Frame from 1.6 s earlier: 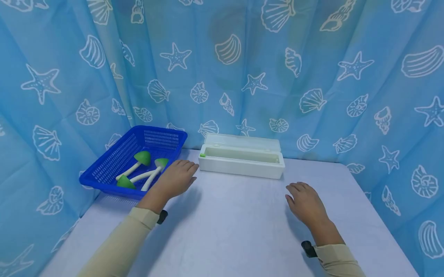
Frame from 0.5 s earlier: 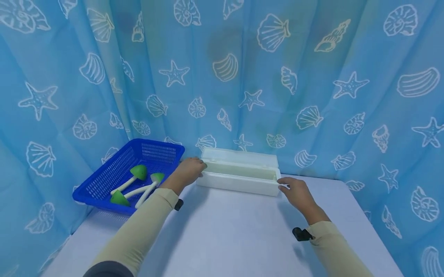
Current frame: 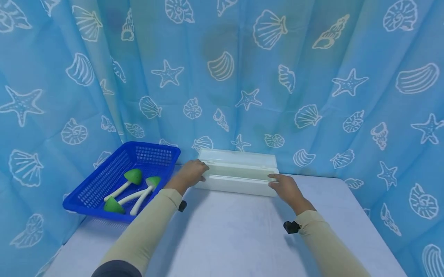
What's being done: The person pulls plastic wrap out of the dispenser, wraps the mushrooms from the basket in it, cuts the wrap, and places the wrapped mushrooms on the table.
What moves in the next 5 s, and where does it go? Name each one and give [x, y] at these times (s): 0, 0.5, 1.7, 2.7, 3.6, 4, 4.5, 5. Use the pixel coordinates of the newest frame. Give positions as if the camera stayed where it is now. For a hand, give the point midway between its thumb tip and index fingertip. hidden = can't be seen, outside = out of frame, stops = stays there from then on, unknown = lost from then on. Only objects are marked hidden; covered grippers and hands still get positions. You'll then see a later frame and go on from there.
clear plastic wrap sheet: [239, 172] [238, 172] [238, 170] [238, 167] [238, 166] [239, 162] [240, 159] [239, 156]
left hand: [211, 173] [213, 168] [213, 169] [208, 161] [206, 155] [206, 151] [205, 147] [205, 140]
right hand: [271, 178] [270, 177] [270, 176] [273, 168] [278, 160] [279, 157] [280, 150] [280, 142]

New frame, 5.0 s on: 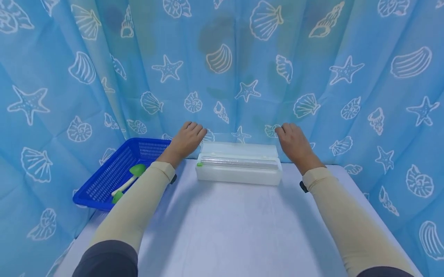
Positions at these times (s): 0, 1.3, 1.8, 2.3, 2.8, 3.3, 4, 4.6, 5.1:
clear plastic wrap sheet: [241, 148] [241, 139] [242, 135] [243, 131] [244, 136] [246, 145] [252, 169] [243, 195] [241, 208]
left hand: [207, 134] [205, 116] [205, 108] [205, 102] [205, 110] [205, 127] [212, 177] [205, 214] [207, 246]
right hand: [280, 133] [286, 114] [289, 108] [292, 101] [295, 107] [302, 120] [313, 165] [304, 218] [286, 258]

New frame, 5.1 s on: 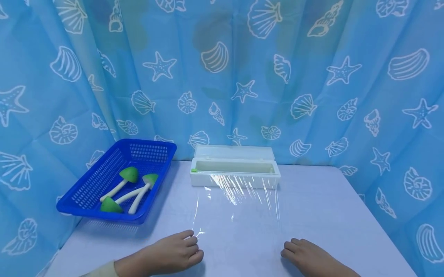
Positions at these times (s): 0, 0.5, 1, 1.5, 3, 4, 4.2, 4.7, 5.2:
left hand: [202, 254] [203, 260] [201, 266] [198, 256] [198, 174] [195, 169] [195, 169] [195, 161] [165, 154]
right hand: [284, 264] [280, 265] [282, 266] [284, 257] [282, 181] [280, 171] stops

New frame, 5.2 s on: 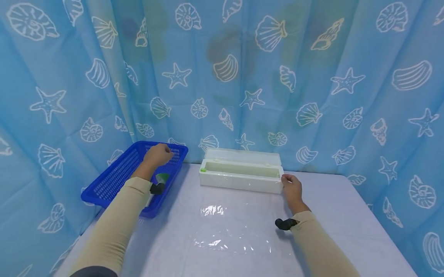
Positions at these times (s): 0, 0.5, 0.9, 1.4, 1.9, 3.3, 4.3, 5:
green-capped mushroom with white stem: [159, 183] [159, 183] [157, 186] [157, 183] [156, 177] [180, 159] [226, 179] [242, 203]
left hand: [177, 154] [168, 175] [165, 184] [163, 186] [163, 178] [188, 159] [230, 180] [245, 203]

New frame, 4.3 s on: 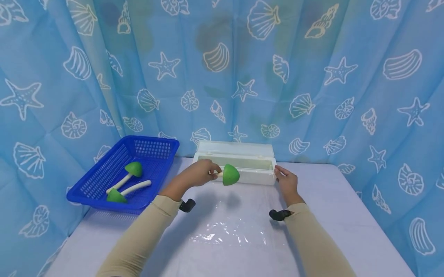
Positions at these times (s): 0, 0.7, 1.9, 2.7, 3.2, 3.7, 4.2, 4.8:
green-capped mushroom with white stem: [219, 175] [236, 199] [238, 207] [238, 209] [239, 213] [239, 216] [238, 206] [238, 205]
left hand: [223, 174] [238, 197] [241, 205] [240, 204] [240, 210] [240, 213] [241, 204] [239, 202]

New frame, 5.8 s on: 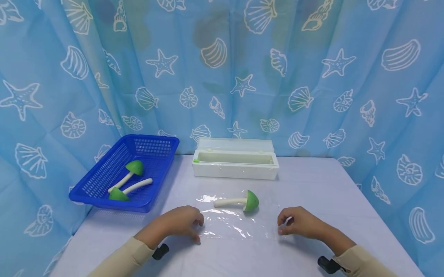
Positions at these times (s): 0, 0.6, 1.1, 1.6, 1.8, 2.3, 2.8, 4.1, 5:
green-capped mushroom with white stem: [239, 202] [239, 202] [239, 202] [239, 202] [239, 202] [239, 193] [239, 193] [237, 188] [238, 183]
clear plastic wrap sheet: [237, 204] [237, 203] [237, 196] [237, 193] [237, 193] [236, 188] [236, 189] [236, 185] [236, 180]
left hand: [205, 230] [203, 226] [204, 209] [208, 187] [210, 182] [212, 190] [216, 194] [219, 193] [218, 181]
right hand: [279, 223] [276, 231] [278, 216] [274, 192] [271, 186] [267, 192] [263, 195] [259, 190] [261, 180]

